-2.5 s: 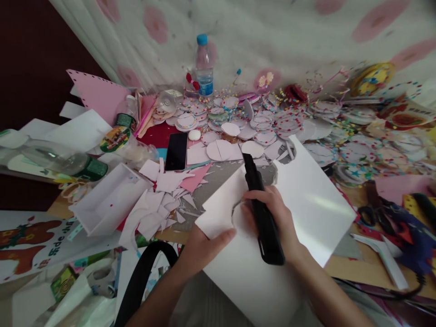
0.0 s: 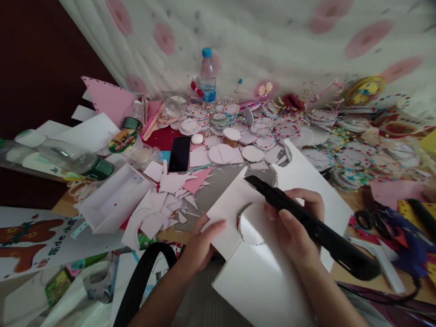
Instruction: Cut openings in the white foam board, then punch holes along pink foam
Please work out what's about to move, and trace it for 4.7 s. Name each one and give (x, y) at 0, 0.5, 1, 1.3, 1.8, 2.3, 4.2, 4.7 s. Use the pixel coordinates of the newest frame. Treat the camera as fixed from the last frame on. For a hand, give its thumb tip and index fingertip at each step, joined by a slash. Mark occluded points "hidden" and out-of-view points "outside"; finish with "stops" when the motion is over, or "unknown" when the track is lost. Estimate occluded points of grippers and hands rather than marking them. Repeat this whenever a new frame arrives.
white foam board: hidden hidden (261, 186) (262, 185) (266, 189) (272, 199) (276, 201) (276, 201)
black utility knife: (310, 227) (312, 268) (295, 282) (285, 290) (309, 288) (278, 213) (310, 186) (309, 184)
right hand: (282, 210)/(289, 197) (281, 245)/(283, 225) unknown

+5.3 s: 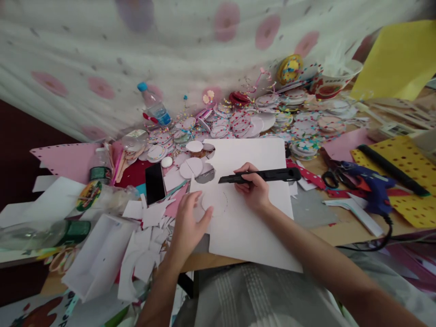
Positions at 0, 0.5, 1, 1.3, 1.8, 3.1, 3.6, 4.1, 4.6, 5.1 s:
white foam board: (245, 200) (247, 203) (243, 208) stops
black utility knife: (261, 176) (258, 178) (252, 181) (249, 181) (249, 182) (251, 181) (250, 182) (249, 183) (249, 183) (251, 178)
left hand: (209, 208)/(203, 194) (220, 212)/(207, 194) (222, 226)/(208, 208) (224, 226)/(212, 206) (226, 225)/(212, 206) (226, 220)/(210, 206) (226, 220)/(210, 206) (226, 220)/(209, 206) (210, 211)/(210, 205) (209, 212)/(210, 205)
right hand: (243, 176)/(241, 175) (241, 179)/(238, 177) (235, 183)/(232, 182) (233, 184)/(229, 183) (231, 184)/(228, 183) (227, 183)/(237, 187) (226, 189)/(237, 191) (227, 192)/(239, 191) (227, 191)/(238, 191) (230, 184)/(240, 187)

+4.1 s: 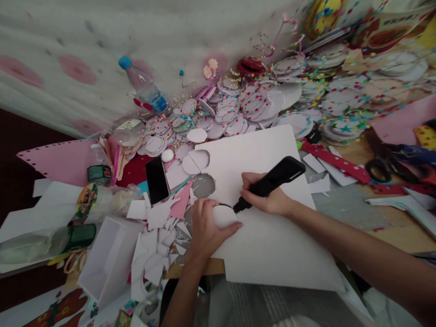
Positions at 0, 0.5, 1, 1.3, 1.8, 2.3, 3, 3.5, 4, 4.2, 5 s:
white foam board: (262, 209) (262, 209) (262, 208) (262, 209) (262, 208) (262, 208) (264, 214) (263, 216) (263, 216) (264, 217) (265, 225)
black utility knife: (270, 183) (269, 183) (272, 177) (273, 176) (270, 182) (269, 181) (278, 173) (281, 168) (282, 168) (283, 167) (278, 170)
left hand: (239, 222)/(218, 207) (220, 215)/(220, 207) (219, 216)/(220, 207) (236, 216)/(221, 207) (233, 216)/(221, 207) (234, 217)/(222, 208) (237, 240)/(232, 216) (240, 249)/(233, 215) (240, 249)/(232, 215) (239, 250)/(233, 215) (237, 254)/(234, 222)
right hand: (240, 194)/(255, 194) (240, 193)/(255, 193) (243, 185)/(257, 187) (242, 182)/(255, 186) (239, 190)/(252, 192) (239, 191)/(253, 193) (249, 174)/(258, 180) (256, 166)/(266, 174) (258, 167)/(264, 174) (257, 167)/(263, 174) (252, 170)/(259, 178)

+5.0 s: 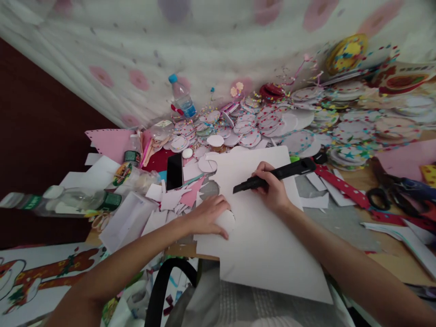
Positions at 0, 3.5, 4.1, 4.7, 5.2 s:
white foam board: (259, 223) (216, 216) (226, 203) (223, 197) (223, 197)
black utility knife: (276, 175) hidden (375, 284) (290, 257) (284, 260)
left hand: (230, 241)/(233, 215) (204, 281)/(208, 248) (245, 266)/(234, 212) (239, 233)/(235, 211) (240, 233)/(236, 211)

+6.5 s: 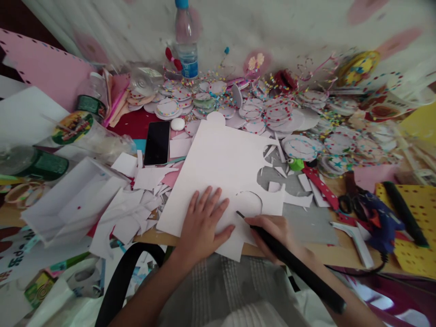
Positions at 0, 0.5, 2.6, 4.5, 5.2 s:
white foam board: (218, 185) (218, 186) (220, 188) (253, 246) (259, 248)
black utility knife: (290, 260) (292, 262) (359, 259) (279, 233) (276, 226)
left hand: (232, 225)/(229, 201) (232, 225)/(229, 201) (240, 246)/(236, 204) unknown
right hand: (255, 232)/(244, 225) (258, 234)/(247, 229) (318, 229)/(314, 222) (254, 205)/(262, 184) (245, 205)/(256, 183)

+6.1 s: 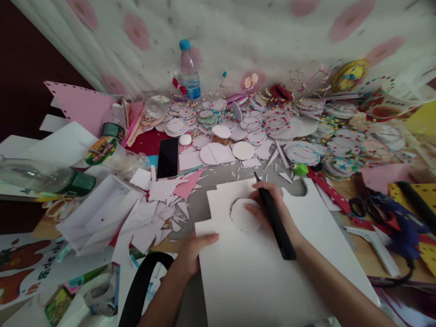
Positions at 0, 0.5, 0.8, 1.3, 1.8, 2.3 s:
white foam board: (276, 259) (276, 258) (276, 257) (253, 242) (252, 233) (252, 233)
black utility knife: (275, 219) (278, 217) (292, 212) (381, 244) (290, 220) (281, 195)
white foam disc: (245, 215) (249, 213) (257, 207) (305, 198) (254, 179) (234, 184)
left hand: (220, 236)/(221, 229) (219, 238)/(224, 224) (220, 234)/(224, 224) (204, 199)/(198, 190) (257, 185)/(247, 170) (231, 182)/(247, 167)
right hand: (249, 206)/(255, 188) (255, 203)/(258, 188) (262, 196)/(269, 181) (313, 207)/(357, 188) (265, 192)/(280, 179) (262, 180)/(270, 164)

